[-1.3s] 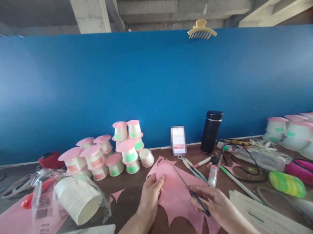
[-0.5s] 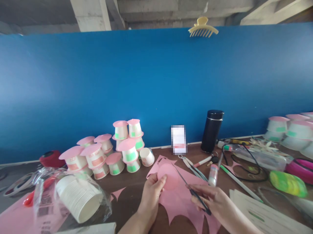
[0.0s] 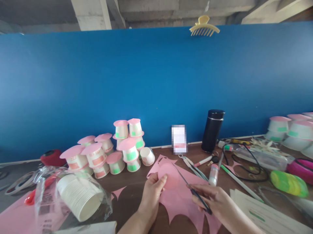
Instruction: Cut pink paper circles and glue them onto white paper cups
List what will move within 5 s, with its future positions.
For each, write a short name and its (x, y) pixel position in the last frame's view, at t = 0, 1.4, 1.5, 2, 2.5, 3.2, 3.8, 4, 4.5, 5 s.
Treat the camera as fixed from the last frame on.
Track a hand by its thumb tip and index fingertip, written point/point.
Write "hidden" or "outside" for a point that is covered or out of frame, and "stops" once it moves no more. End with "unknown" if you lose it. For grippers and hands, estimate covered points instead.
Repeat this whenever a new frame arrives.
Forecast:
left hand: (166, 175)/(163, 184) (167, 174)/(167, 179) (167, 174)/(166, 180) (166, 173)/(166, 179) (166, 173)/(166, 176) (166, 174)/(167, 173) stops
right hand: (192, 194)/(185, 189) (191, 194)/(185, 190) (190, 194)/(185, 189) (190, 194)/(185, 190) (190, 195)/(185, 191) (191, 192)/(187, 187) (191, 196)/(187, 194) (191, 196)/(189, 199) (190, 196)/(186, 196) (190, 196)/(184, 190)

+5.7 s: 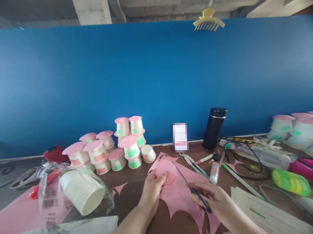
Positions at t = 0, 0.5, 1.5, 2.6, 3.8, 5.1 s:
black-handled scissors: (192, 188) (192, 188) (192, 187) (191, 188) (192, 188) (183, 200)
right hand: (190, 192)/(184, 186) (190, 192)/(184, 187) (191, 191)/(186, 185) (189, 191)/(184, 185) (188, 192)/(186, 190) (179, 204)/(179, 200)

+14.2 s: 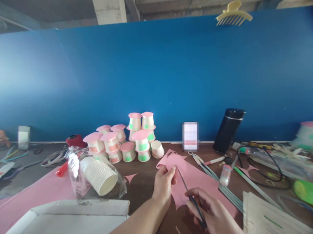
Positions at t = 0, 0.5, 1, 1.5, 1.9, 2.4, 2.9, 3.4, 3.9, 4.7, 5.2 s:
black-handled scissors: (190, 197) (190, 197) (190, 197) (190, 198) (191, 197) (192, 196) (202, 193) (209, 186) (209, 189) (214, 189) (214, 189)
pink paper circle: (176, 166) (175, 166) (176, 166) (175, 166) (175, 166) (176, 166) (173, 166) (180, 167) (183, 169) (185, 174) (191, 180)
left hand: (175, 165)/(173, 173) (175, 165)/(173, 173) (175, 165)/(173, 174) (176, 165)/(173, 173) (176, 165)/(173, 172) (176, 164)/(173, 172) (174, 163)/(170, 171) (178, 166)/(177, 174) (183, 168)/(179, 176) (184, 171)/(182, 179) (188, 176)/(186, 183)
right hand: (186, 199)/(185, 199) (185, 199)/(185, 198) (186, 198)/(186, 198) (186, 198)/(186, 200) (188, 197)/(187, 199) (188, 196)/(190, 203) (199, 201)/(203, 198) (212, 195)/(205, 184) (216, 197)/(207, 190) (212, 188)/(205, 184) unknown

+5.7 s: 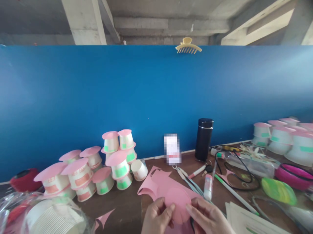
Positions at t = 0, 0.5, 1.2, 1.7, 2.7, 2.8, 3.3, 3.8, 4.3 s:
pink paper circle: (178, 205) (179, 204) (177, 213) (179, 220) (178, 222) (178, 223) (178, 222) (176, 220) (174, 219)
pink and white glue stick: (208, 187) (208, 187) (208, 187) (208, 187) (208, 187) (208, 186) (212, 180) (193, 209) (185, 212)
left hand: (176, 202)/(173, 213) (177, 207)/(175, 208) (169, 226)/(166, 201) (173, 227)/(181, 217) (174, 219)/(178, 228) (174, 219)/(178, 228) (174, 217)/(174, 228) (171, 213)/(170, 226) (170, 210)/(171, 224)

